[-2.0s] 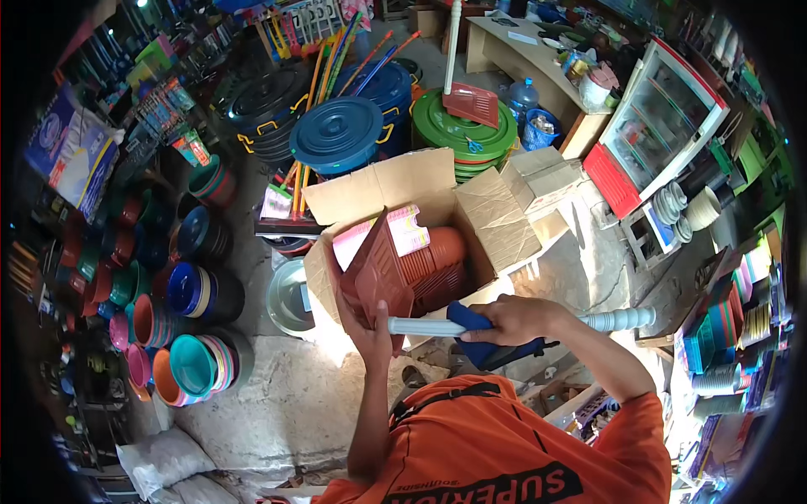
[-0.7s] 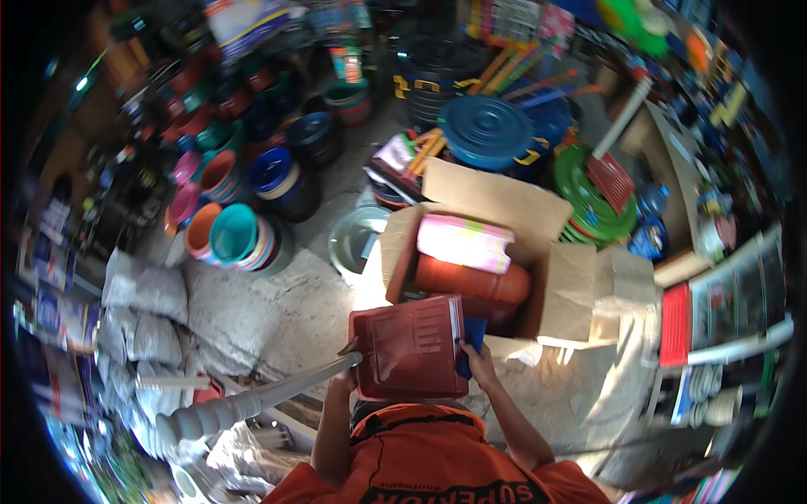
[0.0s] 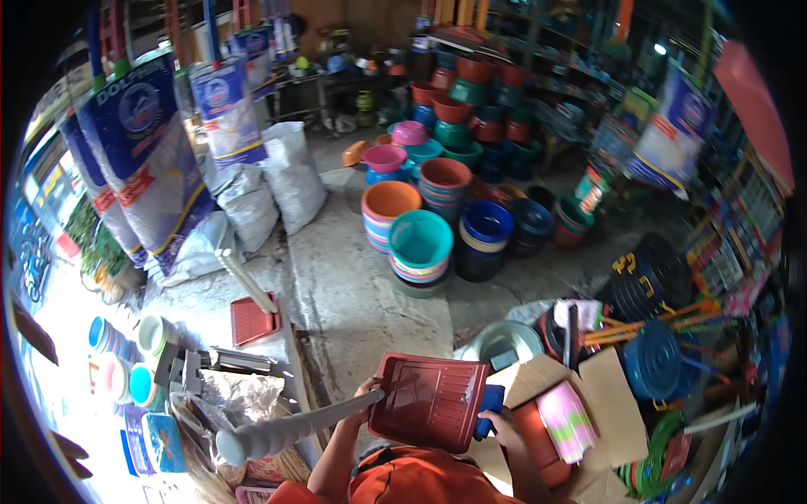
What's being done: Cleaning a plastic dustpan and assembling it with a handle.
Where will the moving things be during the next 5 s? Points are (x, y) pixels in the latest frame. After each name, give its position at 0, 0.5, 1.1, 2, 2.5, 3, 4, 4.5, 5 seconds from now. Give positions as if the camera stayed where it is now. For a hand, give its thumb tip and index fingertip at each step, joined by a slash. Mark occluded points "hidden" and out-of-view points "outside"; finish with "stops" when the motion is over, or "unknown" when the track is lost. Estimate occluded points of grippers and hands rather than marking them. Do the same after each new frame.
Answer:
red dustpan with white handle: (429, 401) (387, 342) (364, 247) (302, 202) (268, 214) (227, 222) (226, 297) (245, 323) (249, 324)
dark blue cloth: (489, 407) (442, 335) (406, 247) (328, 191) (278, 201) (231, 209) (206, 304) (227, 335) (232, 337)
left hand: (382, 390)/(387, 382) (346, 339)/(351, 337) (330, 249)/(333, 250) (275, 223)/(281, 229) (253, 245)/(259, 252) (226, 256)/(229, 258) (269, 287)/(277, 295) (264, 302)/(274, 312) (269, 304)/(280, 309)
right hand: (481, 415)/(480, 410) (423, 344)/(427, 339) (393, 252)/(395, 250) (321, 199)/(323, 200) (278, 208)/(277, 211) (233, 215)/(232, 215) (211, 297)/(209, 305) (231, 327)/(226, 332) (234, 328)/(226, 335)

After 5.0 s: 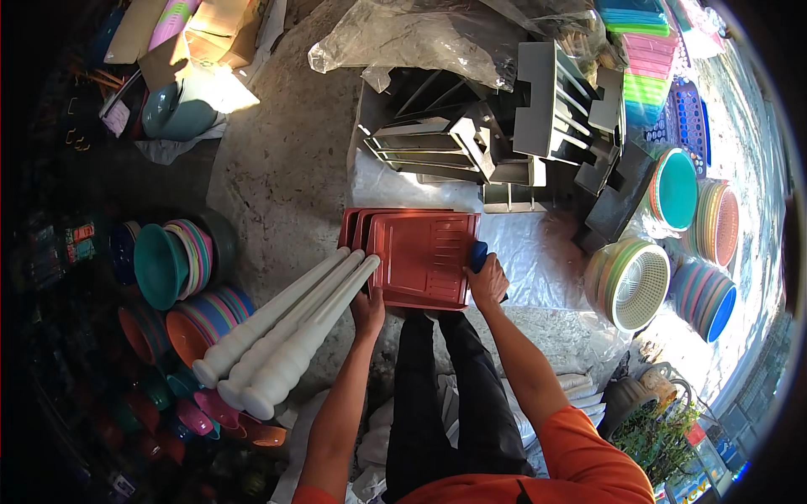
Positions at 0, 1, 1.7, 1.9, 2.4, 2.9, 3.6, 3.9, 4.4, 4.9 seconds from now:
dark blue cloth: (478, 256) (473, 330) (335, 324) (311, 324) (233, 276) (233, 191) (251, 55) outside outside outside
left hand: (377, 286)/(361, 270) (402, 338)/(385, 328) (311, 354)/(318, 349) (299, 341)/(308, 337) (221, 282)/(229, 282) (198, 228)/(210, 226) (206, 64)/(210, 68) outside outside outside
right hand: (467, 271)/(488, 264) (459, 348)/(472, 334) (343, 330)/(343, 320) (312, 333)/(321, 322) (231, 282)/(240, 275) (224, 195)/(240, 192) (244, 59)/(260, 58) outside outside outside

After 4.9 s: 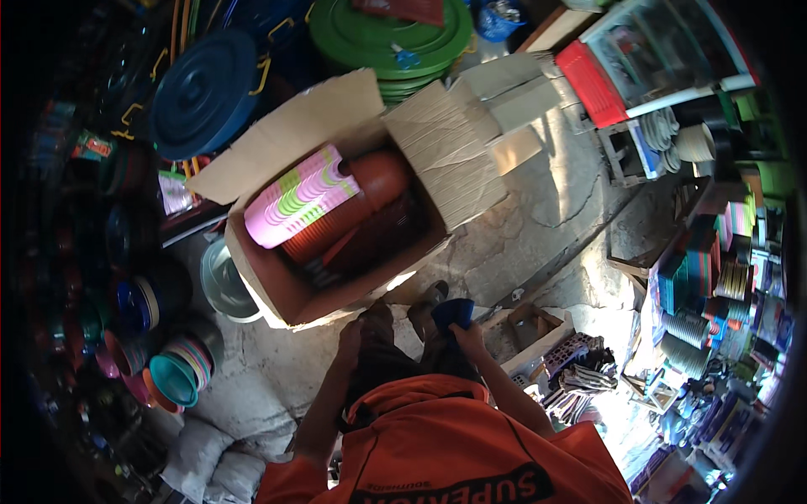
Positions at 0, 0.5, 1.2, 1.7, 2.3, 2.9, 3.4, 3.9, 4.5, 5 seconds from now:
dark blue cloth: (451, 315) (374, 256) (373, 225) (382, 221) (394, 225) (392, 232) (420, 249) (388, 321) (420, 280) (338, 362)
red dustpan without handle: hidden (347, 241) (348, 253) (350, 247) (348, 250) (316, 253) (325, 264) (426, 284) (440, 312) (410, 279)
left hand: (360, 322)/(366, 322) (334, 284)/(334, 284) (343, 269)/(337, 269) (348, 270)/(339, 259) (347, 282)/(338, 267) (312, 289)/(300, 272) (319, 298)/(311, 289) (348, 305)/(383, 289) (340, 345)/(363, 303) (280, 331)/(322, 298)
right hand: (450, 327)/(455, 327) (376, 257)/(380, 257) (371, 224)/(373, 224) (380, 217)/(382, 218) (394, 224)/(396, 222) (392, 236)/(395, 236) (421, 261)/(422, 254) (392, 354)/(387, 331) (369, 315)/(380, 271) (352, 403)/(343, 371)

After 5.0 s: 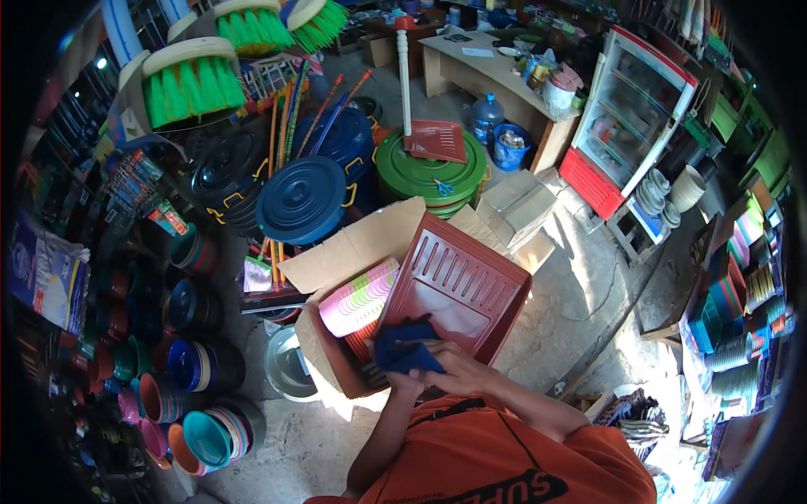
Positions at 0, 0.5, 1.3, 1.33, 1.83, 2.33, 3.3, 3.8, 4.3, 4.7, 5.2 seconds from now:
dark blue cloth: (406, 349) (442, 265) (441, 256) (437, 264) (453, 278) (483, 281) (413, 362) (429, 366) (417, 337) (428, 370) (422, 374)
red dustpan without handle: (454, 294) (452, 313) (452, 321) (450, 319) (452, 316) (438, 323) (445, 322) (423, 309) (445, 317) (406, 322) (400, 323)
left hand: (361, 343)/(394, 324) (368, 340)/(391, 322) (363, 343)/(386, 320) (362, 344)/(384, 321) (365, 338)/(386, 315) (362, 344)/(382, 324) (396, 374)/(394, 350) (377, 346)/(402, 334) (395, 366)/(407, 343) (361, 362)/(381, 346) (353, 363)/(370, 345)
right hand: (413, 378)/(407, 365) (433, 289)/(441, 255) (423, 285)/(437, 244) (418, 296)/(430, 255) (448, 316)/(445, 282) (493, 270)/(490, 259) (413, 393)/(398, 363) (424, 384)/(422, 371) (417, 354)/(414, 345) (427, 395)/(430, 378) (428, 402)/(425, 380)

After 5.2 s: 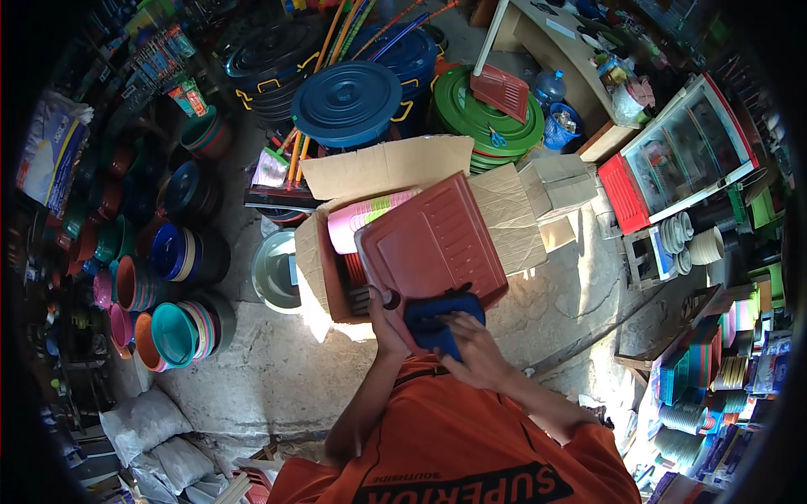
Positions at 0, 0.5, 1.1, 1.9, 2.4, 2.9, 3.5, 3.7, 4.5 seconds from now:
dark blue cloth: (441, 323) (441, 319) (436, 264) (436, 298) (475, 308) (482, 253) (417, 292) (418, 304) (419, 228)
red dustpan without handle: (430, 260) (434, 261) (456, 269) (401, 266) (430, 325) (424, 295) (436, 261) (432, 265) (442, 290)
left hand: (367, 290)/(388, 274) (362, 289)/(387, 270) (373, 305)/(397, 281) (377, 308)/(386, 280) (370, 304)/(363, 271) (384, 301)/(393, 297) (385, 302)/(391, 286) (399, 312)/(403, 292) (372, 290)/(377, 260)
right hand: (440, 355)/(441, 330) (440, 355)/(432, 320) (417, 307)/(408, 253) (415, 320)/(416, 300) (467, 344)/(458, 312) (467, 283)/(475, 237) (414, 339)/(406, 294) (421, 344)/(414, 294) (387, 290)/(383, 232)

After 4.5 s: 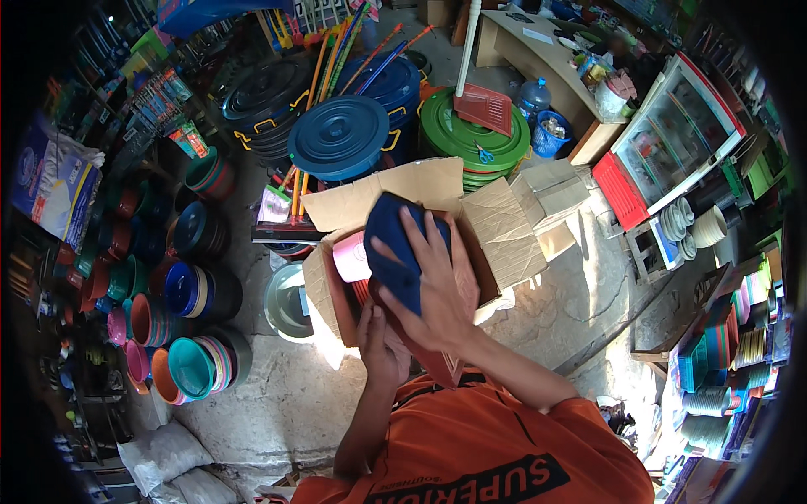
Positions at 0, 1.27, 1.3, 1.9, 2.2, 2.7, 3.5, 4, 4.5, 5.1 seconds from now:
dark blue cloth: (403, 247) (379, 221) (371, 226) (442, 230) (408, 267) (463, 233) (421, 361) (496, 281) (489, 329) (482, 308)
red dustpan without handle: (435, 302) (382, 293) (382, 292) (367, 281) (435, 288) (397, 290) (424, 312) (403, 335) (431, 352) (443, 348)
left hand: (370, 309)/(373, 281) (301, 321)/(320, 281) (301, 321)/(320, 281) (288, 324)/(305, 289) (343, 317)/(361, 290) (319, 331)/(340, 294) (370, 322)/(381, 311) (334, 353)/(352, 336) (358, 340)/(375, 331) (390, 340)/(387, 337)
right hand: (381, 306)/(371, 254) (369, 272)/(362, 229) (362, 278)/(354, 235) (424, 261)/(426, 222) (395, 309)/(378, 275) (458, 245)/(453, 226) (419, 372)/(424, 352) (482, 281)/(482, 278) (471, 329)/(470, 326) (470, 319)/(470, 316)

